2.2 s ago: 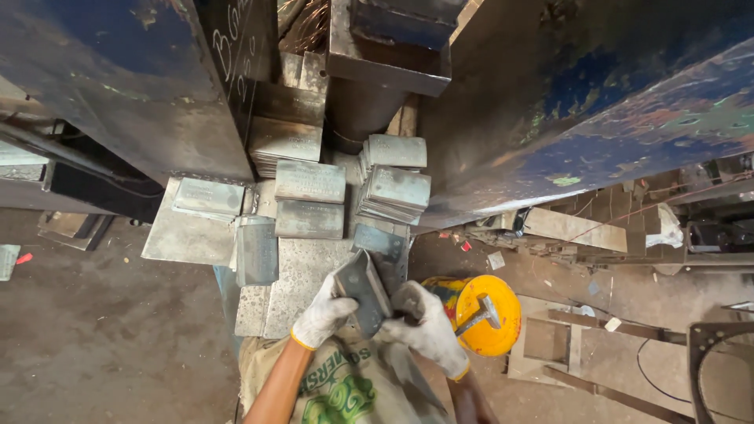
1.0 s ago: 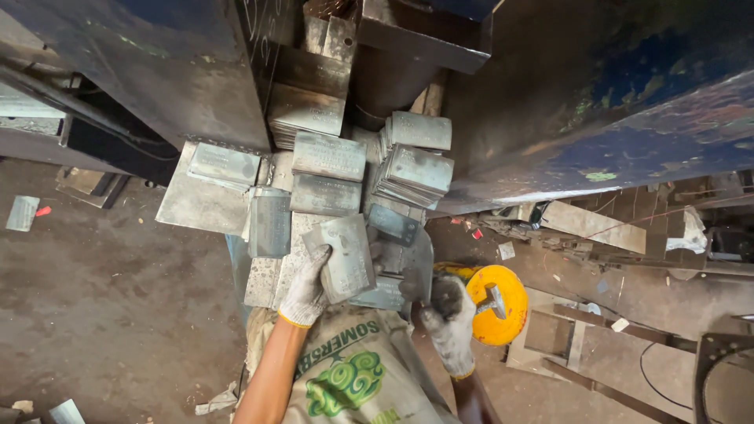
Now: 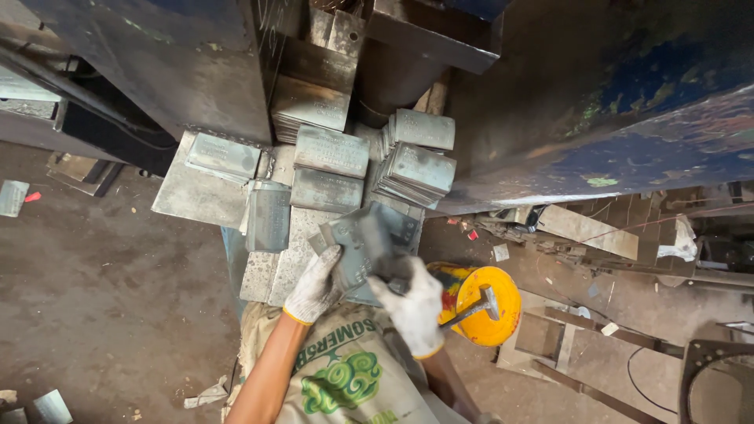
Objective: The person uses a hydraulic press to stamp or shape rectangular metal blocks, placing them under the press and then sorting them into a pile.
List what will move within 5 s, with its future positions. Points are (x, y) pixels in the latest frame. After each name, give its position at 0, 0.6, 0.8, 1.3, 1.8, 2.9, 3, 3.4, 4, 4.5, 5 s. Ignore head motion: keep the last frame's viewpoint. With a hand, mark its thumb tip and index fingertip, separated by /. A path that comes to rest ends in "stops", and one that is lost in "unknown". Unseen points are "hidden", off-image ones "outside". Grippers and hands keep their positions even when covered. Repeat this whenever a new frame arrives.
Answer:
stack of curved metal plates: (356, 247) (386, 258) (394, 262) (371, 281) (373, 286) (378, 284) (377, 283) (379, 278) (376, 288) stops
left hand: (335, 250)/(348, 231) (394, 262)/(376, 221) (406, 282)/(388, 230) (326, 278)/(326, 261) (351, 312)/(338, 294) (344, 281)/(357, 260) (347, 281)/(363, 253) (371, 285)/(337, 285) (320, 254)/(329, 256) stops
right hand: (371, 278)/(391, 262) (374, 298)/(396, 242) (384, 305)/(408, 248) (390, 311)/(396, 271) (372, 308)/(391, 268) (380, 306)/(393, 261) (387, 302)/(394, 260) (393, 293)/(404, 282) (372, 241)/(374, 194) (388, 244)/(400, 214) (383, 247)/(409, 210)

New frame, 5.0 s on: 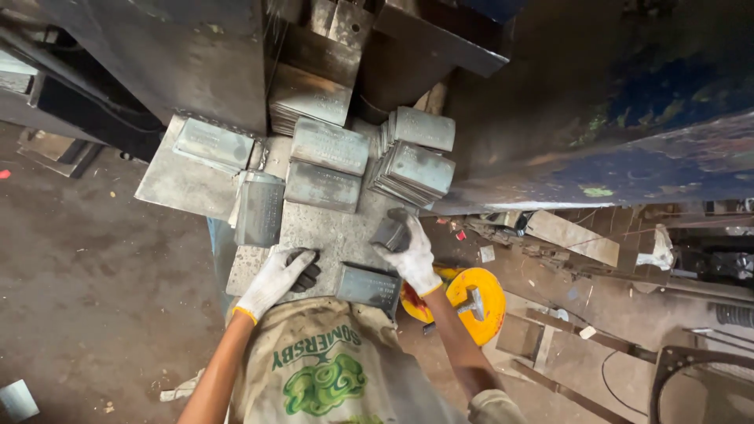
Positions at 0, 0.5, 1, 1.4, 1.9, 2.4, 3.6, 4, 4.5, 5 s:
stack of curved metal plates: (391, 234) (394, 232) (398, 262) (436, 245) (383, 251) (389, 227) (396, 232) (516, 60) outside outside
left hand: (310, 253)/(318, 257) (322, 256)/(326, 244) (366, 265)/(369, 250) (349, 295)/(359, 279) (375, 270)/(371, 251) (325, 260)/(321, 234) (368, 230)/(374, 239) (526, 58)/(515, 69) outside outside
right hand: (377, 247)/(405, 211) (383, 249)/(417, 207) (418, 268)/(429, 215) (480, 245)/(465, 217) (367, 270)/(431, 226) (371, 241)/(397, 203) (404, 265)/(436, 200) (624, 76)/(644, 56) outside outside

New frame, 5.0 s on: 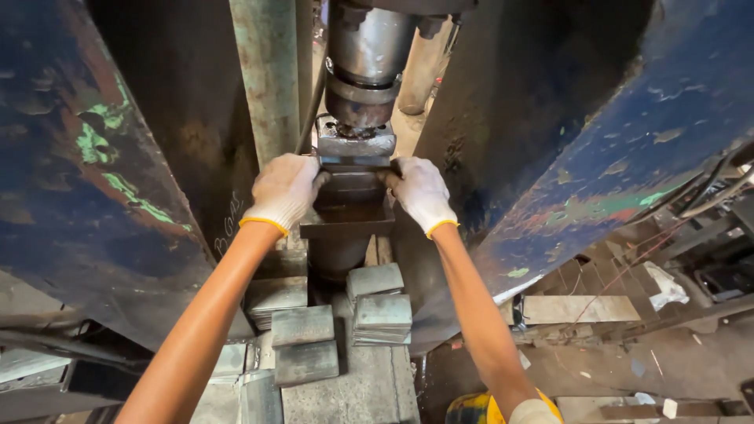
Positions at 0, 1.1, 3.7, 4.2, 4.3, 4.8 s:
left hand: (329, 178)/(312, 177) (362, 232)/(360, 225) unknown
right hand: (383, 176)/(395, 174) (703, 189)/(728, 170) (695, 186)/(699, 186) (657, 202)/(686, 204) (662, 190)/(684, 187) (379, 176)/(399, 140)

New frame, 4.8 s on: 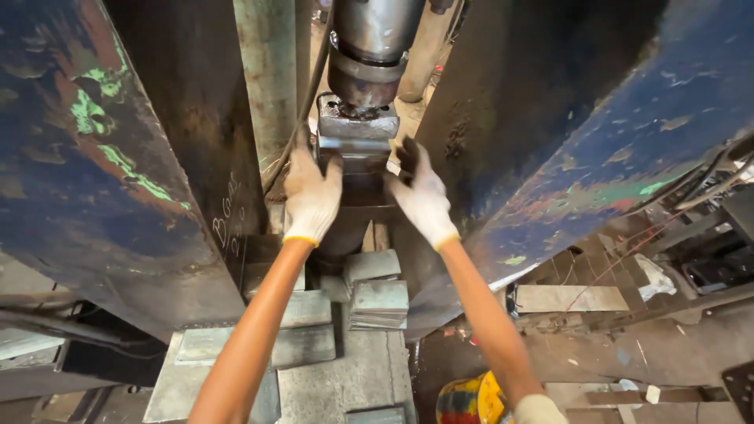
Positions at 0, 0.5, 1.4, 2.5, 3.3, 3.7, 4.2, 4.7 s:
stack of curved metal plates: (353, 148) (367, 261) outside stops
stack of curved metal plates: (379, 296) (379, 296) (379, 296) (371, 304) (367, 308) (380, 359) (382, 368) (381, 371)
left hand: (336, 161)/(298, 131) (348, 265)/(332, 247) outside outside outside stops
right hand: (388, 176)/(409, 140) (395, 256)/(404, 241) (408, 420)/(412, 418) (376, 324)/(368, 287) (380, 326)/(363, 288) (368, 385)/(370, 336) (374, 390)/(385, 345) (372, 394)/(382, 342)

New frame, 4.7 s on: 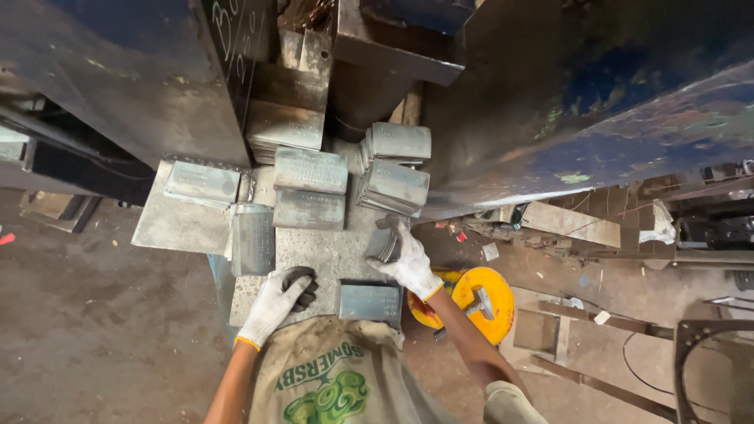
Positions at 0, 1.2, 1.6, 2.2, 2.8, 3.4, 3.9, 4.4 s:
stack of curved metal plates: (383, 244) (396, 254) (386, 254) (378, 242) (374, 238) (452, 136) outside outside
left hand: (305, 279)/(313, 275) (368, 285)/(368, 247) (362, 277)/(366, 244) (301, 278)/(302, 260) (299, 273)/(302, 261) (427, 129)/(431, 134) outside outside
right hand: (369, 262)/(390, 216) (435, 235)/(419, 223) (367, 269)/(410, 222) (368, 265)/(376, 225) (361, 260)/(384, 206) (515, 141)/(500, 108) outside outside

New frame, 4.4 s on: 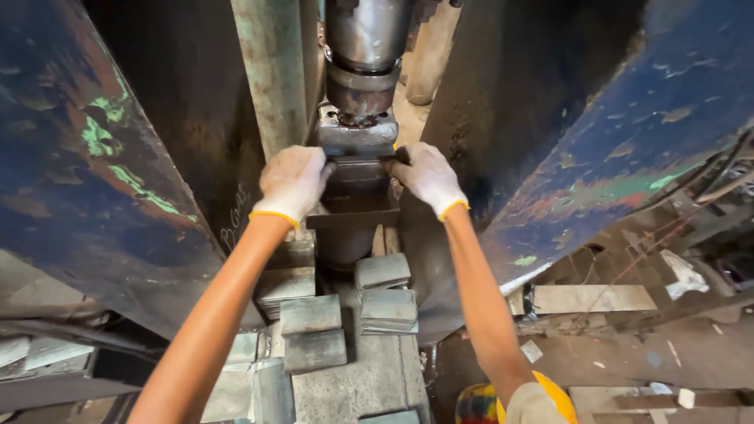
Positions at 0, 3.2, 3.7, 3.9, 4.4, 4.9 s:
stack of curved metal plates: (358, 158) (336, 159) (336, 159) (336, 159) (336, 159) (345, 147)
right hand: (391, 166)/(396, 159) outside (685, 182)/(693, 171) (657, 198)/(740, 167) (648, 203)/(687, 188) (374, 171)/(384, 143)

